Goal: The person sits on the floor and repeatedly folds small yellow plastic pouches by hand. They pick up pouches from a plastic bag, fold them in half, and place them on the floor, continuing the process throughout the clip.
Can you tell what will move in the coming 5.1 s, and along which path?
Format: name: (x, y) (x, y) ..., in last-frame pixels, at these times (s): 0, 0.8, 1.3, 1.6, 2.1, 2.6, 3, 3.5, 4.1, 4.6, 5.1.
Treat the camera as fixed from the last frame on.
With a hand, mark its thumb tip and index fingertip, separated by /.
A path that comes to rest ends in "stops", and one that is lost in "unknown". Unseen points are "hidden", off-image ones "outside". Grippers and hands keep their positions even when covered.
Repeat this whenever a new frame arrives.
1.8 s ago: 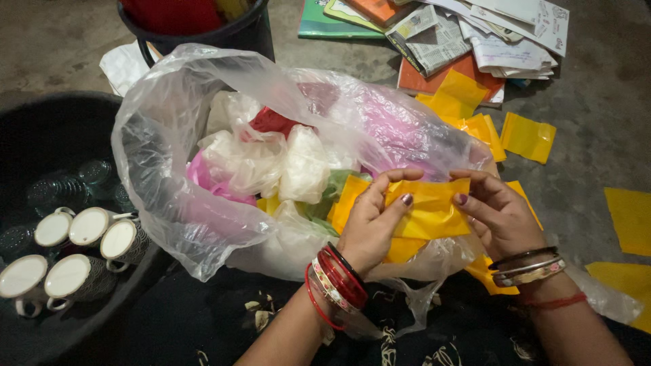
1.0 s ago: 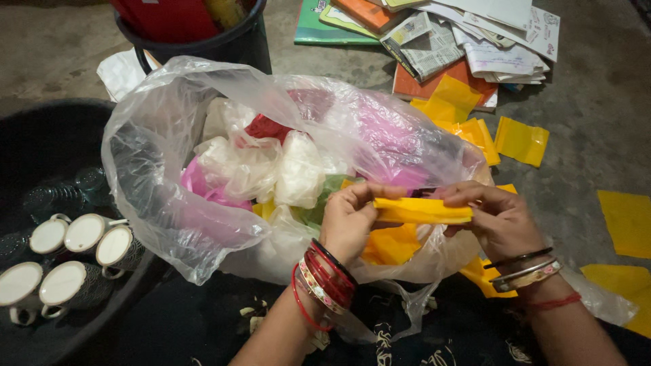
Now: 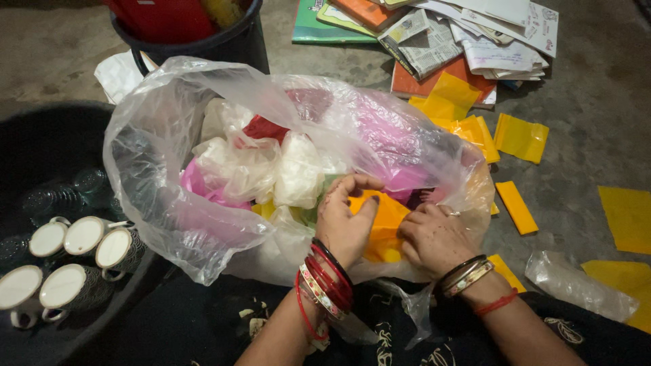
small yellow plastic pouch: (387, 219) (418, 243) (418, 243) (418, 243) hidden hidden hidden hidden hidden hidden hidden
small yellow plastic pouch: hidden (477, 201) (484, 190) (516, 167) (483, 202) (506, 205) (495, 214) (498, 220) (475, 209) (478, 192) (495, 217)
left hand: (373, 199)/(376, 186) (426, 208)/(430, 191) (433, 208)/(434, 187) (436, 206)/(436, 185) (471, 227)/(460, 196) (474, 227)/(479, 215) (463, 213)/(470, 204) (474, 217)/(477, 198) (451, 209)/(450, 178) (456, 210)/(451, 202) (450, 196)/(433, 183)
right hand: (407, 246)/(404, 235) (491, 194)/(486, 186) (487, 205)/(493, 200) (532, 176)/(550, 160) (522, 201)/(515, 196) (534, 185)/(530, 182) (529, 192)/(522, 183) (543, 182)/(553, 156) (513, 215)/(505, 176) (527, 196)/(514, 183) (531, 181)/(545, 164)

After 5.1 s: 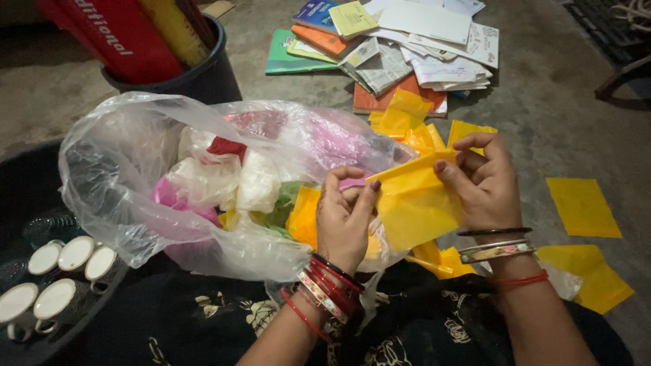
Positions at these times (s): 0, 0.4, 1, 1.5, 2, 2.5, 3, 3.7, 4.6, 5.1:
small yellow plastic pouch: (417, 199) (410, 196) (390, 192) (344, 214) (337, 220) hidden hidden hidden hidden hidden
small yellow plastic pouch: hidden hidden hidden hidden hidden (425, 241) (430, 240) (448, 171) (422, 194) (417, 195)
left hand: (375, 185)/(363, 175) (383, 201)/(373, 172) (366, 210)/(358, 188) (317, 210)/(312, 191) (325, 210)/(324, 196) (382, 210)/(381, 193) (422, 216)/(415, 193) (422, 198)/(417, 188) (404, 193)/(405, 194) (395, 203)/(395, 189)
right hand: (443, 166)/(454, 150) (436, 167)/(430, 162) (416, 193)/(405, 177) (367, 205)/(374, 193) (342, 243)/(343, 236) (430, 212)/(431, 207) (429, 216)/(430, 213) (472, 166)/(467, 136) (448, 180)/(444, 156) (444, 184)/(442, 164)

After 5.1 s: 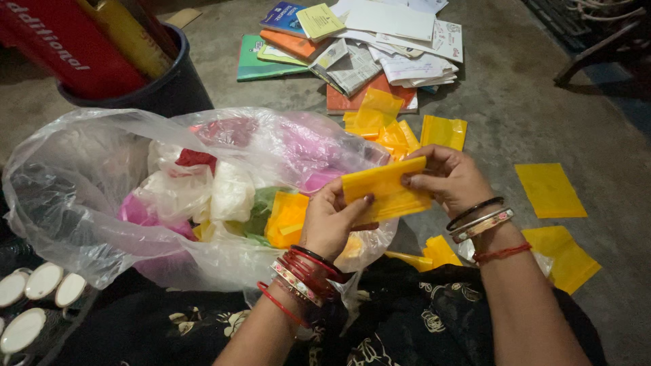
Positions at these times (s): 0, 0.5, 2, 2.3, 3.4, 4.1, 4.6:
small yellow plastic pouch: (387, 191) (377, 199) (314, 218) hidden hidden hidden hidden
small yellow plastic pouch: hidden hidden hidden hidden (404, 151) (385, 169) (426, 149)
left hand: (366, 200)/(366, 187) (344, 209)/(356, 183) (302, 206)/(305, 197) (341, 194)/(344, 187) (391, 183)/(378, 160) (364, 175)/(364, 171) (397, 188)/(392, 174)
right hand: (412, 179)/(410, 160) (418, 195)/(395, 194) (335, 221)/(326, 216) (401, 170)/(398, 164) (424, 167)/(428, 155) (394, 173)/(389, 166) (447, 142)/(444, 143)

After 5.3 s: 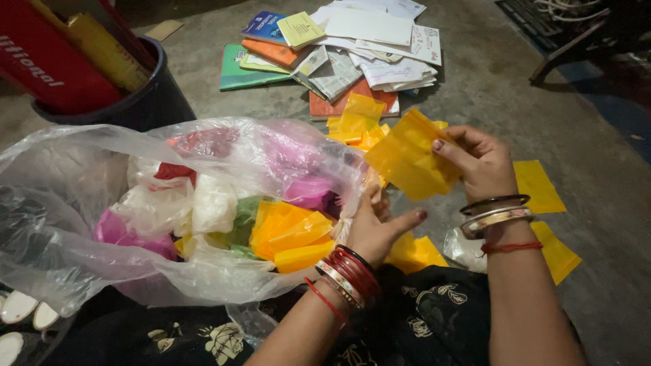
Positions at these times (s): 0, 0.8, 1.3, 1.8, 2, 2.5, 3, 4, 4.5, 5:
small yellow plastic pouch: (412, 155) (350, 182) (342, 193) (312, 201) (290, 219) (275, 229) hidden hidden hidden hidden
small yellow plastic pouch: (403, 251) (403, 251) (403, 251) (403, 251) (403, 251) (403, 251) (403, 251) (390, 241) (382, 200) (337, 205)
left hand: (421, 215)/(381, 182) (328, 186)/(349, 183) (313, 185)/(329, 187) (298, 216)/(286, 185) (278, 225)/(276, 217) (283, 257)/(272, 221) (320, 230)/(312, 205) (377, 230)/(372, 210) (366, 213)/(335, 171) (311, 190)/(315, 188)
right hand: (440, 144)/(437, 137) (366, 192)/(366, 180) (354, 201)/(351, 180) (340, 209)/(337, 199) (318, 215)/(318, 204) (294, 240)/(292, 229) (350, 201)/(341, 196) (391, 213)/(396, 209) (396, 195)/(390, 177) (376, 186)/(368, 156)

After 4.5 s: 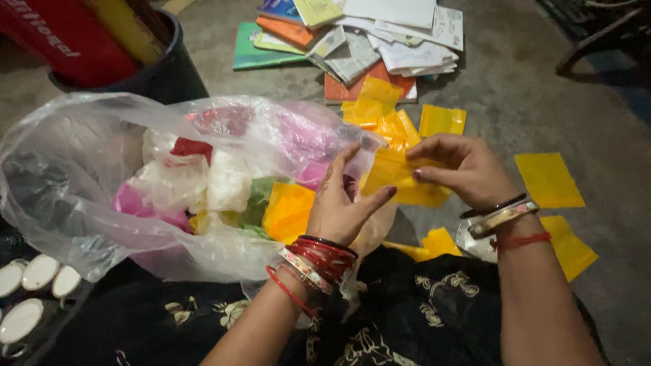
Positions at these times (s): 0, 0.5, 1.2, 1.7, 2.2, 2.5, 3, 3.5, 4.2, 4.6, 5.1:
small yellow plastic pouch: (405, 178) (357, 183) (353, 168) (332, 172) (338, 175) (333, 177) (340, 186) (318, 193) (296, 208) hidden hidden
pile of yellow plastic pouches: (398, 127) (398, 127) (398, 127) (398, 127) (398, 127) (398, 127) (398, 127) (398, 127) (398, 127) (398, 127) (394, 111)
left hand: (388, 190)/(357, 149) (331, 168)/(334, 166) (326, 186)/(323, 164) (302, 178)/(298, 167) (306, 181)/(289, 156) (299, 181)/(286, 163) (297, 193)/(305, 183) (295, 183)/(297, 182) (289, 184)/(292, 182) (317, 186)/(322, 181) (353, 170)/(356, 144)
right hand: (418, 174)/(412, 156) (398, 164)/(390, 135) (381, 170)/(376, 142) (367, 160)/(361, 148) (369, 158)/(374, 135) (363, 170)/(368, 133) (371, 178)/(360, 169) (357, 182)/(345, 179) (322, 220)/(309, 212) (395, 135)/(390, 122) (406, 136)/(406, 121)

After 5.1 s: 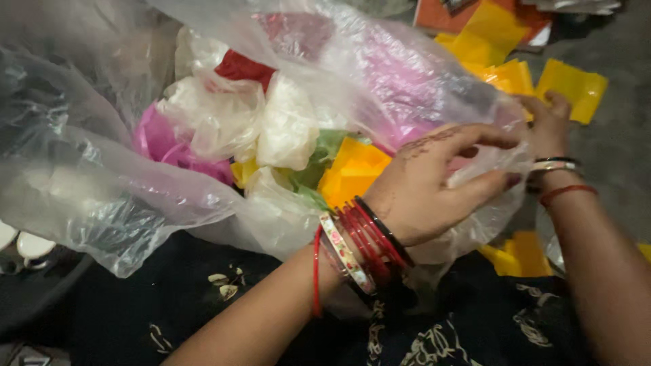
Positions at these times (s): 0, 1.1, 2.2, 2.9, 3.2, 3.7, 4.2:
small yellow plastic pouch: hidden hidden (585, 192) (604, 176) (608, 202) (549, 174) (404, 192)
pile of yellow plastic pouches: (509, 81) (541, 173) (551, 237) stops
left hand: (511, 183)/(515, 139) (483, 174)/(475, 139) (541, 216)/(533, 187) (604, 229)/(547, 164) (576, 191)/(542, 156) (496, 171)/(489, 160) (384, 168)/(376, 147)
right hand: (512, 118)/(520, 97) (547, 174)/(559, 165) (625, 158)/(637, 176) (650, 181)/(643, 163) outside/(637, 169) (576, 186)/(583, 146) (422, 203)/(434, 156)

